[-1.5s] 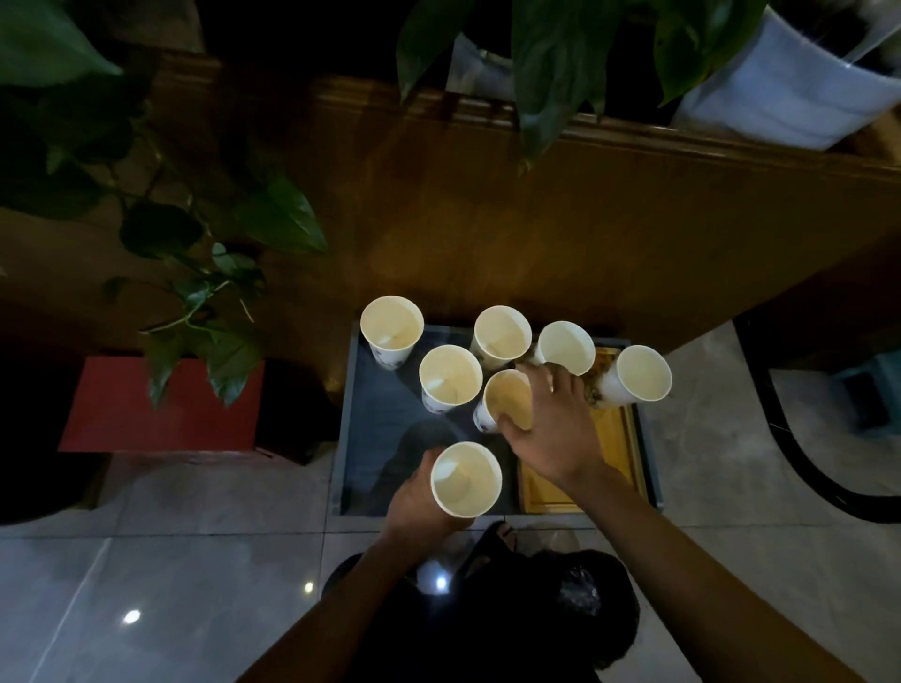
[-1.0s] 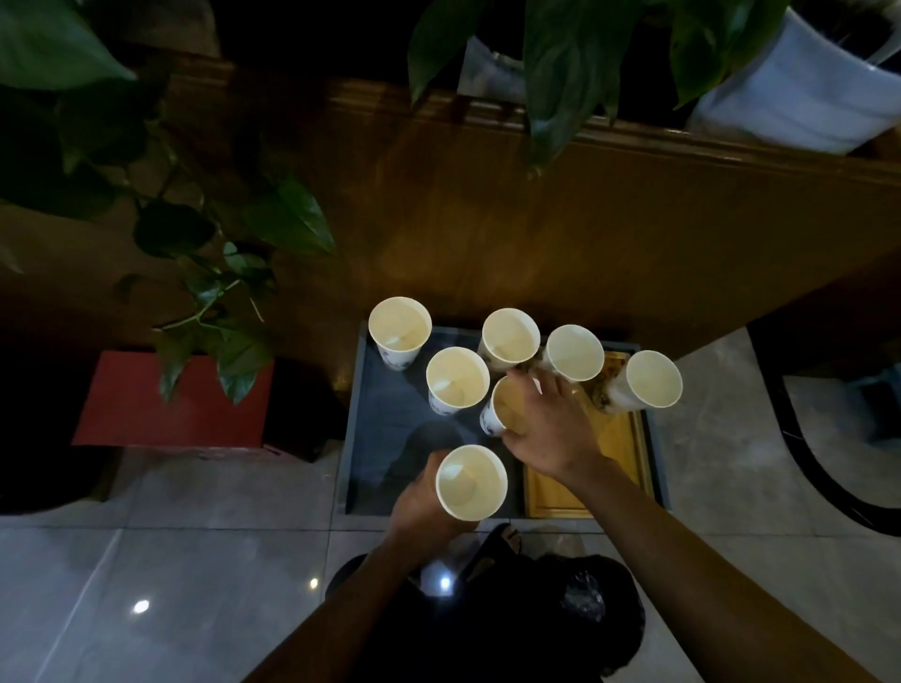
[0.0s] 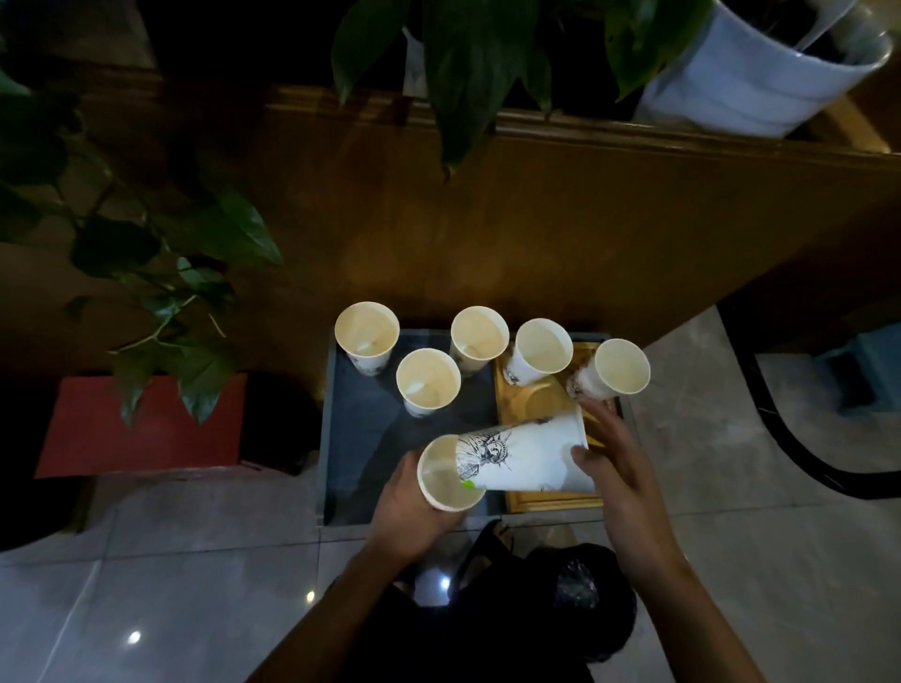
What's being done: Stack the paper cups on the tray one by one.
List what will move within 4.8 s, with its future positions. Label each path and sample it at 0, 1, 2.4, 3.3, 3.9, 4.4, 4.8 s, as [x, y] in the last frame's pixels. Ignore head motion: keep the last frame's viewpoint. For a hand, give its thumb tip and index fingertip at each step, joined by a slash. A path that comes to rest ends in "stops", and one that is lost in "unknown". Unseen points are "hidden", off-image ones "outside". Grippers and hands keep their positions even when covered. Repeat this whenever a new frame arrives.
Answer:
white printed paper cup: [446, 476] [461, 497] [468, 521] [466, 476] [461, 479] hidden hidden
white printed paper cup: [525, 455] [533, 486] [518, 516] [475, 471] [466, 473] hidden hidden
left hand: [475, 510]/[440, 457] [503, 562]/[460, 451] [515, 574]/[467, 466] [485, 501]/[467, 446] [482, 500]/[470, 459] [486, 501]/[472, 462] [492, 508]/[472, 445]
right hand: [576, 451]/[578, 397] [556, 513]/[556, 426] [503, 552]/[498, 458] [460, 503]/[457, 434] [454, 507]/[449, 442] [458, 434]/[468, 442] [461, 431]/[471, 437]

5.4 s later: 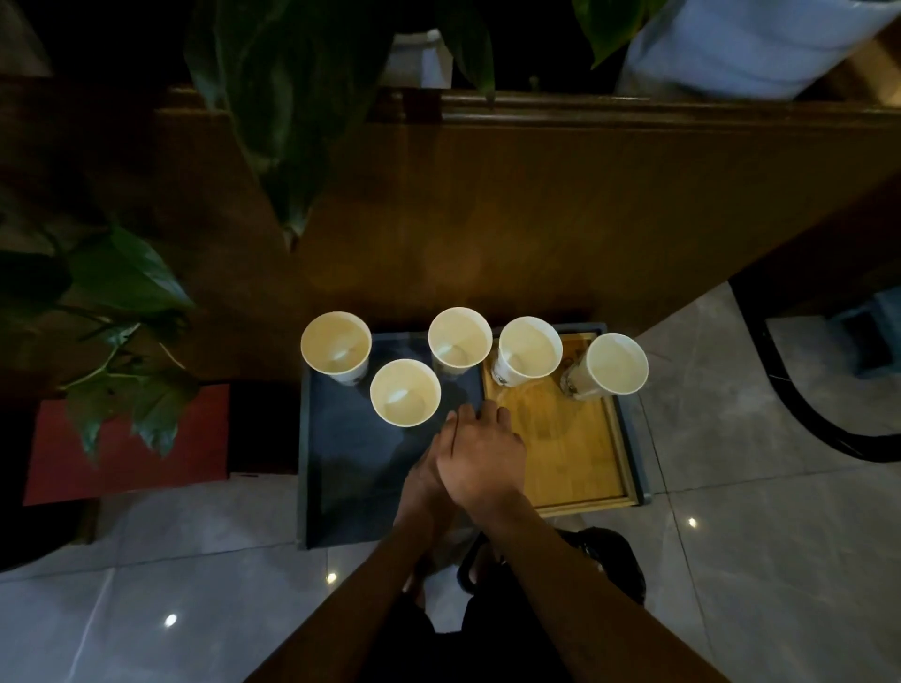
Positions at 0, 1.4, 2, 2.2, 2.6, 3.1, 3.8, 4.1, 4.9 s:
white printed paper cup: [405, 393] [405, 393] [409, 394] [416, 394] [406, 420] [378, 479] [387, 481] [392, 475] [379, 442]
white printed paper cup: [459, 341] [459, 341] [459, 341] [459, 341] [459, 341] [451, 341] [432, 349] [433, 360] [490, 371]
left hand: [472, 468]/[466, 425] [391, 479]/[382, 474] [422, 425]/[404, 357] [426, 418]/[418, 344] [420, 442]/[400, 375] [405, 508]/[364, 437] [415, 510]/[368, 440] [421, 504]/[375, 435] [415, 460]/[356, 425]
right hand: [454, 415]/[464, 421] [428, 423]/[457, 410] [431, 434]/[465, 412] [485, 415]/[504, 401] [480, 380]/[482, 359] [445, 359]/[444, 310] [432, 343]/[435, 286] [478, 315]/[457, 281] [555, 337]/[523, 316]

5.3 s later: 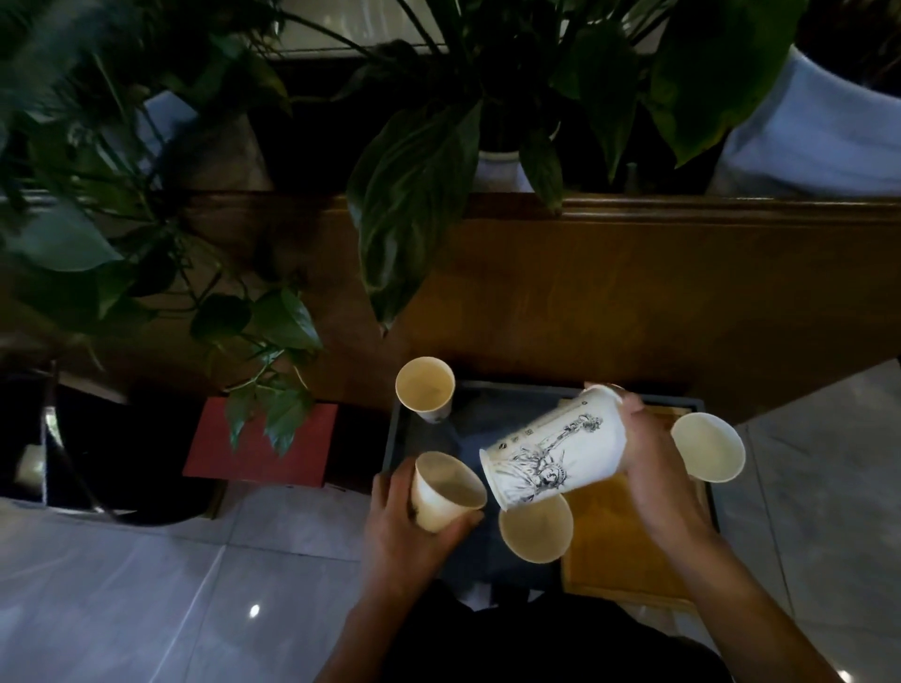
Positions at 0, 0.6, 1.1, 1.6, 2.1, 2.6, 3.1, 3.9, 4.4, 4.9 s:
white printed paper cup: [445, 493] [466, 534] [458, 538] [456, 545] [446, 551] [416, 485] [419, 479] [423, 478] [435, 509] [425, 477]
white printed paper cup: [555, 449] [520, 470] [498, 492] [489, 501] [472, 522] [418, 483] [419, 474] [420, 473] [437, 504] [424, 473]
left hand: [478, 525]/[425, 457] [503, 580]/[449, 478] [498, 586]/[449, 486] [501, 591]/[449, 489] [497, 599]/[442, 493] [449, 518]/[430, 474] [449, 518]/[426, 481] [449, 507]/[437, 483] [466, 523]/[420, 479] [448, 513]/[439, 482]
right hand: [625, 397]/[580, 394] [553, 429]/[527, 402] [506, 475]/[488, 435] [488, 493]/[467, 452] [443, 538]/[435, 479] [387, 488]/[410, 453] [391, 493]/[410, 464] [392, 488]/[408, 476] [416, 440]/[433, 467] [390, 495]/[404, 473]

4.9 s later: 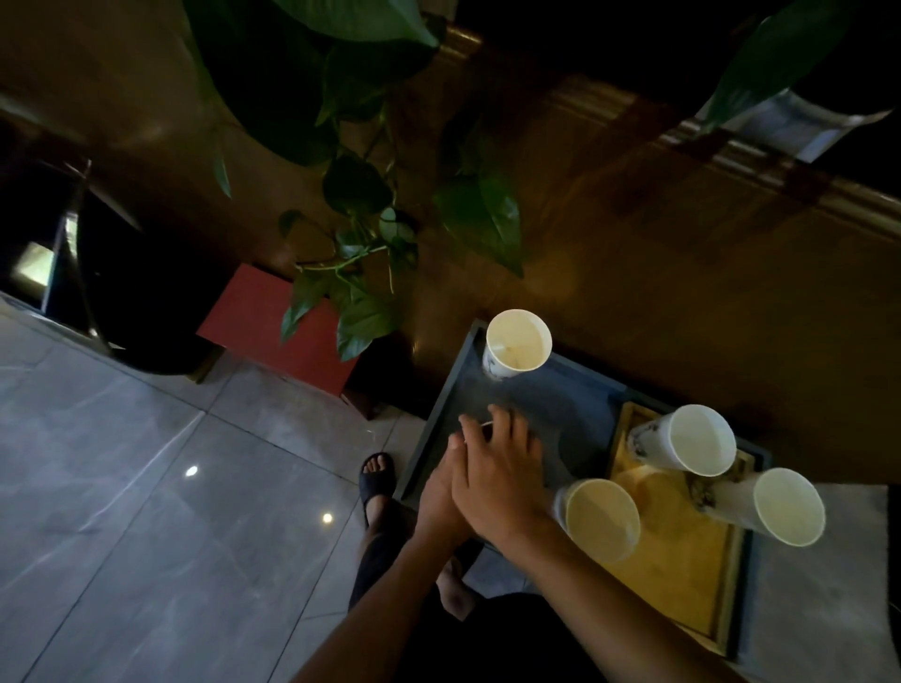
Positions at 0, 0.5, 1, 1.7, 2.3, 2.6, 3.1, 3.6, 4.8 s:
white printed paper cup: [484, 434] [484, 468] [495, 462] [495, 461] [485, 469] [488, 483] [499, 490] [504, 493] [485, 464]
white printed paper cup: [487, 430] [486, 463] [497, 459] [497, 460] [488, 465] [507, 472] [528, 475] [535, 478] [488, 461]
white printed paper cup: [515, 345] [515, 345] [505, 342] [531, 379] [564, 444] [580, 449] [587, 463] [574, 473] [495, 459]
left hand: [504, 478]/[502, 444] [520, 481]/[491, 435] [524, 489]/[488, 436] [518, 486]/[487, 436] [529, 507]/[475, 445] [529, 527]/[473, 444] [536, 536]/[484, 446] [539, 538]/[494, 450] [515, 486]/[498, 441]
right hand: [456, 442]/[465, 422] [476, 396]/[476, 386] [488, 357]/[507, 304] [588, 373]/[588, 318] [631, 430]/[618, 383] [638, 436]/[629, 390] [621, 467]/[623, 410] [577, 484]/[574, 421] [469, 490]/[477, 415]

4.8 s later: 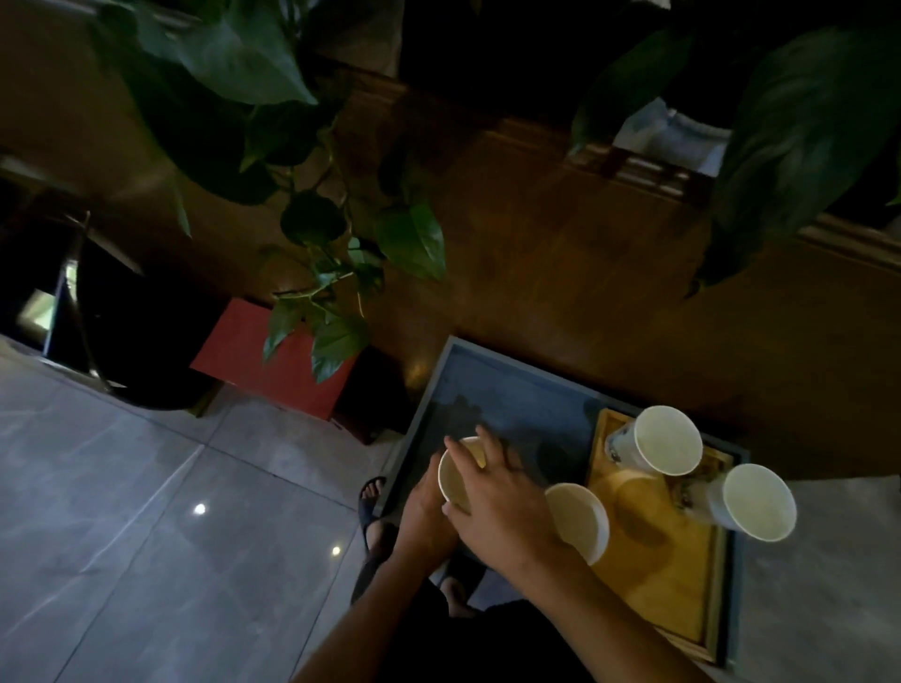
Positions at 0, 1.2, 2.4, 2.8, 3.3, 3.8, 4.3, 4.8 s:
white printed paper cup: [458, 475] [474, 446] hidden [424, 479] [533, 495] [585, 528] [639, 545] [735, 471]
white printed paper cup: [460, 472] [475, 444] hidden hidden [550, 480] [617, 509] [687, 540] [796, 475]
white printed paper cup: [465, 469] [479, 443] hidden hidden [559, 473] [627, 503] [699, 539] [817, 476]
left hand: [486, 495]/[470, 452] [470, 489]/[465, 457] [452, 498]/[454, 466] [449, 502]/[442, 451] [556, 545]/[517, 468] [600, 560]/[575, 503] [640, 617]/[628, 498] [601, 575]/[597, 465]
right hand: [439, 500]/[444, 426] [441, 458]/[458, 449] [444, 455]/[460, 447] [444, 430]/[448, 432] [549, 407]/[515, 422] [594, 522]/[589, 453] [685, 564]/[662, 473] [775, 503]/[782, 417]

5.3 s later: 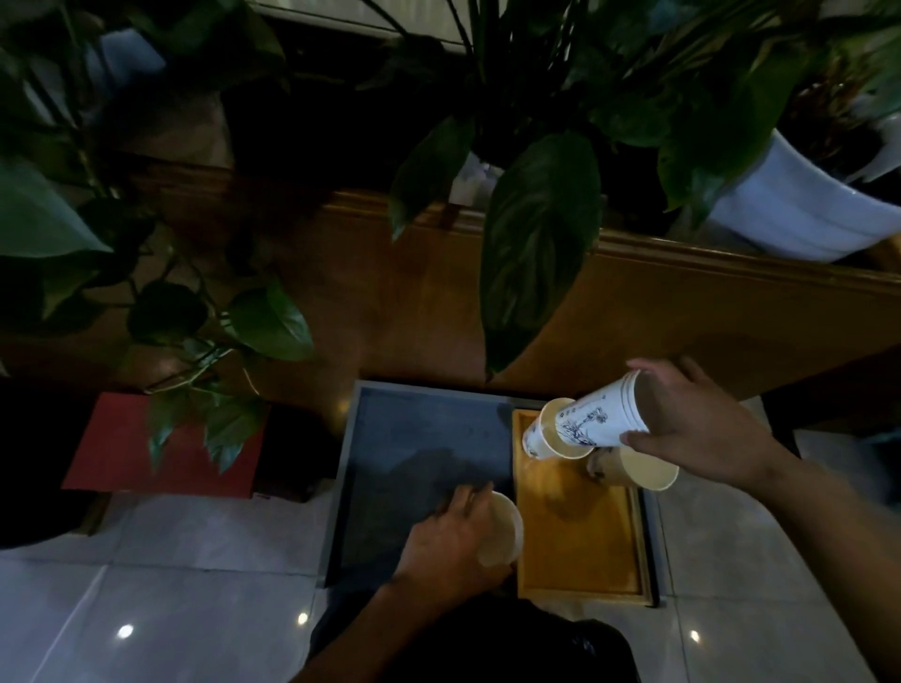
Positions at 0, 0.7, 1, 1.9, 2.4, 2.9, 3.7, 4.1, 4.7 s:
white printed paper cup: [494, 530] [449, 527] [449, 528] [448, 527] [449, 526] [448, 529] [447, 530] [458, 523] [484, 549]
white printed paper cup: [494, 530] [449, 527] [449, 528] [448, 527] [449, 526] [448, 529] [448, 527] [476, 515] [522, 536]
white printed paper cup: [601, 415] [564, 425] [560, 425] hidden hidden hidden [569, 430] stops
white printed paper cup: [629, 407] [572, 422] [566, 422] hidden hidden hidden [573, 428] stops
white printed paper cup: [641, 404] [580, 419] [574, 419] hidden hidden hidden [574, 427] stops
left hand: [508, 569]/[488, 476] [470, 566]/[440, 473] [469, 566]/[438, 475] [470, 565]/[439, 475] [471, 567]/[437, 477] [475, 572]/[436, 476] [468, 572]/[436, 478] [477, 581]/[448, 472] [468, 603]/[462, 541]
right hand: [621, 443]/[627, 362] [570, 451]/[571, 381] [560, 453]/[567, 385] [537, 409]/[553, 404] [551, 402]/[562, 405] [543, 403]/[552, 389] [459, 525]/[470, 512] [501, 526]/[490, 521] [540, 514]/[530, 495]

